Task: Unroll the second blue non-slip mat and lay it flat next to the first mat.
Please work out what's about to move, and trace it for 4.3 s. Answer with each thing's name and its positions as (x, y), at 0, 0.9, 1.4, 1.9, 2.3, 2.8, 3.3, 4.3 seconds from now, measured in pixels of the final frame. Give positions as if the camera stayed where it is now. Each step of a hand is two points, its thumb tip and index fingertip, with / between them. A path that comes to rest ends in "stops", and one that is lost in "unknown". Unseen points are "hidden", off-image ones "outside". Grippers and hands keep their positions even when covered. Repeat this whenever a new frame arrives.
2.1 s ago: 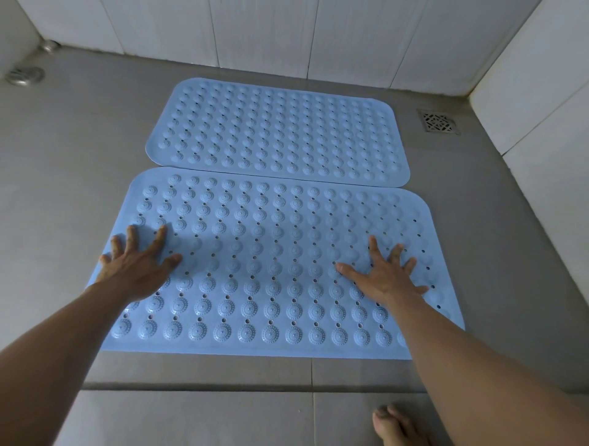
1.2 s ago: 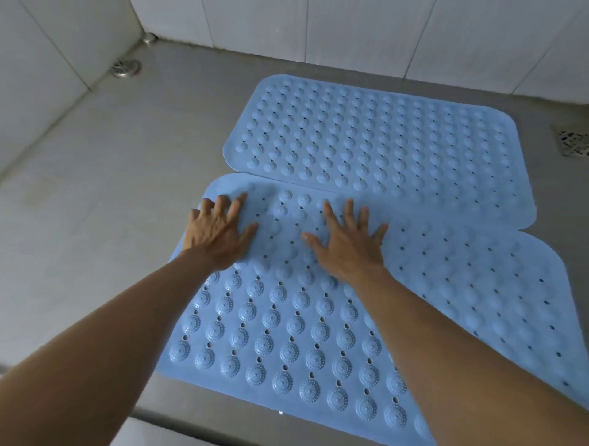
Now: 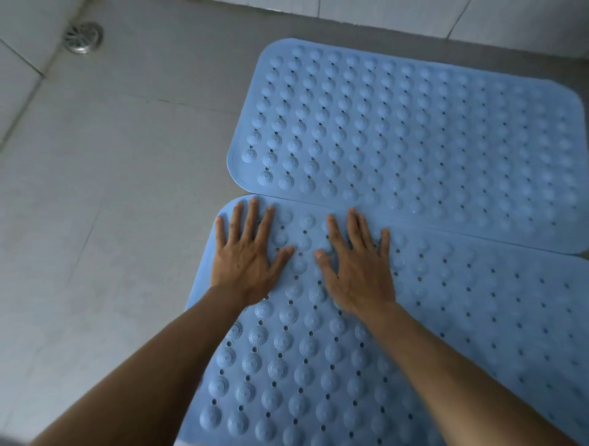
left hand: (288, 245)/(267, 206) (448, 296)/(437, 252) (495, 295)/(480, 250) (493, 294)/(480, 250) (493, 294)/(478, 249) (324, 355)/(307, 303) (279, 363)/(259, 314) (397, 386)/(382, 332)
right hand: (321, 250)/(334, 215) (521, 297)/(547, 269) (522, 296)/(548, 263) (525, 295)/(549, 262) (526, 297)/(550, 265) (381, 353)/(397, 305) (307, 373)/(338, 319) (459, 394)/(469, 345)

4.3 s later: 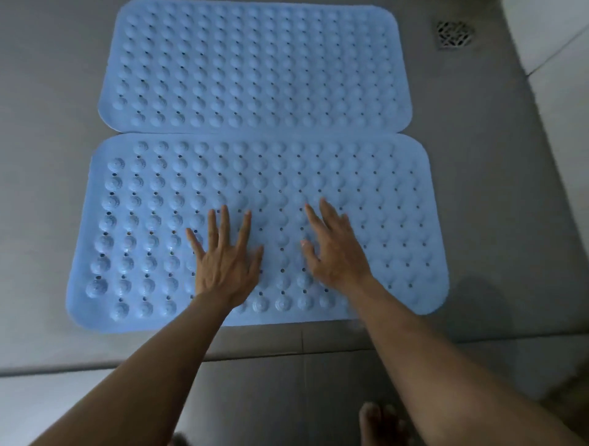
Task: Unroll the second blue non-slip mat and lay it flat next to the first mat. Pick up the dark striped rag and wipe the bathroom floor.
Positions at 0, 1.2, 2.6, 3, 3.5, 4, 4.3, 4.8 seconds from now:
left hand: (259, 245)/(244, 211) (327, 240)/(310, 205) unknown
right hand: (304, 238)/(309, 204) (347, 244)/(365, 207) unknown

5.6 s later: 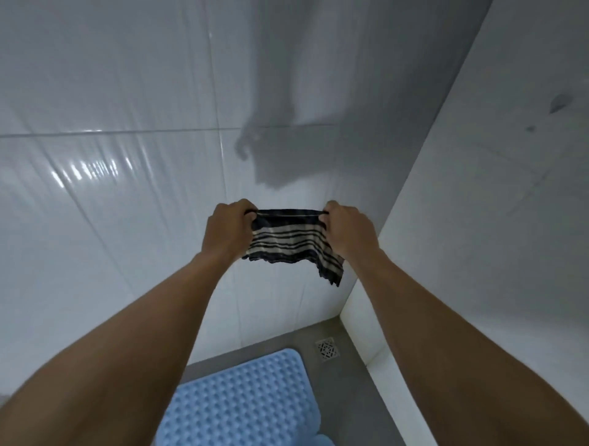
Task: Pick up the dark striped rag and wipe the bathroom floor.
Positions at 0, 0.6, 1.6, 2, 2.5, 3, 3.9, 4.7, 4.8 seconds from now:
dark striped rag: (289, 237) (211, 329) (196, 386) (193, 380) (193, 376) (207, 372) (237, 361) (253, 356) (253, 356)
left hand: (248, 211)/(255, 214) (169, 323)/(176, 323) (170, 384)/(171, 385) (182, 383)/(177, 380) (188, 380)/(177, 371) (205, 373)/(198, 362) (236, 361)/(229, 351) (254, 356)/(247, 347) (254, 356)/(247, 346)
right hand: (325, 210)/(328, 216) (232, 305)/(230, 307) (208, 372)/(211, 376) (200, 374)/(201, 365) (196, 376)/(200, 361) (215, 370)/(215, 356) (250, 360)/(246, 345) (264, 352)/(265, 341) (264, 352)/(266, 340)

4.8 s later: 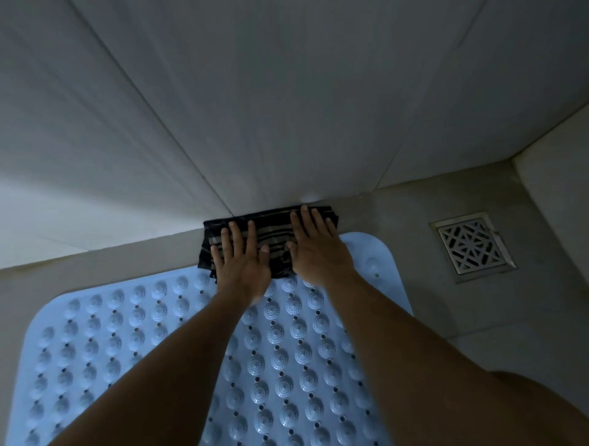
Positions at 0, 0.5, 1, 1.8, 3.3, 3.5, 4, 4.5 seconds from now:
dark striped rag: (272, 241) (280, 238) (355, 232) (443, 266) (493, 321) (494, 322) (490, 320) (490, 317)
left hand: (263, 245)/(247, 220) (273, 245)/(255, 219) (350, 236)/(340, 207) (435, 270)/(446, 235) (491, 318)/(469, 278) (491, 316)/(468, 276) (489, 315)/(467, 275) (490, 316)/(477, 280)
right hand: (291, 239)/(297, 210) (302, 233)/(304, 206) (376, 237)/(387, 208) (456, 293)/(483, 276) (518, 329)/(537, 298) (518, 330)/(533, 296) (511, 330)/(525, 296) (514, 325)/(514, 290)

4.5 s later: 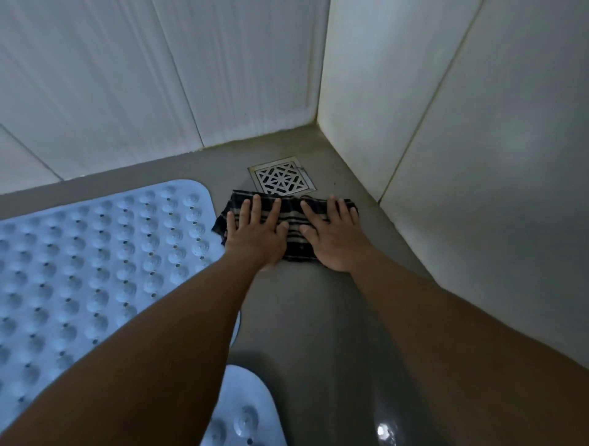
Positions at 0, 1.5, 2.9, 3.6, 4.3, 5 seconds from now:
dark striped rag: (290, 224) (333, 307) outside outside outside outside
left hand: (284, 220)/(275, 195) (335, 313)/(307, 281) outside outside outside outside
right hand: (303, 223)/(306, 198) (354, 303)/(342, 271) outside outside outside outside

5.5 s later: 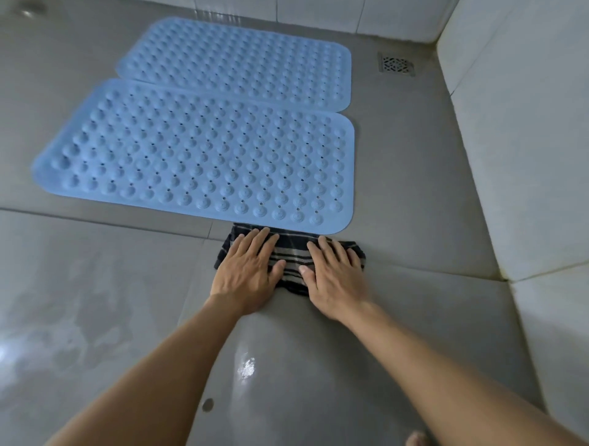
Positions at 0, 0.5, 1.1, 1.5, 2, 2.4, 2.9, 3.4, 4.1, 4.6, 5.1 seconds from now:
dark striped rag: (291, 258) (211, 242) (137, 226) (68, 216) (1, 202) outside outside (25, 111) (38, 91) (45, 82) (53, 71)
left hand: (282, 259)/(272, 235) (195, 240)/(193, 218) (118, 225)/(124, 204) (45, 217)/(54, 196) outside outside outside (13, 107)/(6, 86) (26, 88)/(18, 70) (35, 76)/(31, 60) (44, 72)/(40, 54)
right hand: (305, 264)/(312, 242) (219, 252)/(236, 228) (140, 237)/(164, 219) (67, 231)/(94, 205) (3, 220)/(29, 194) outside outside/(5, 132) (37, 114)/(45, 91) (38, 89)/(58, 79) (48, 78)/(64, 66) (58, 71)/(78, 58)

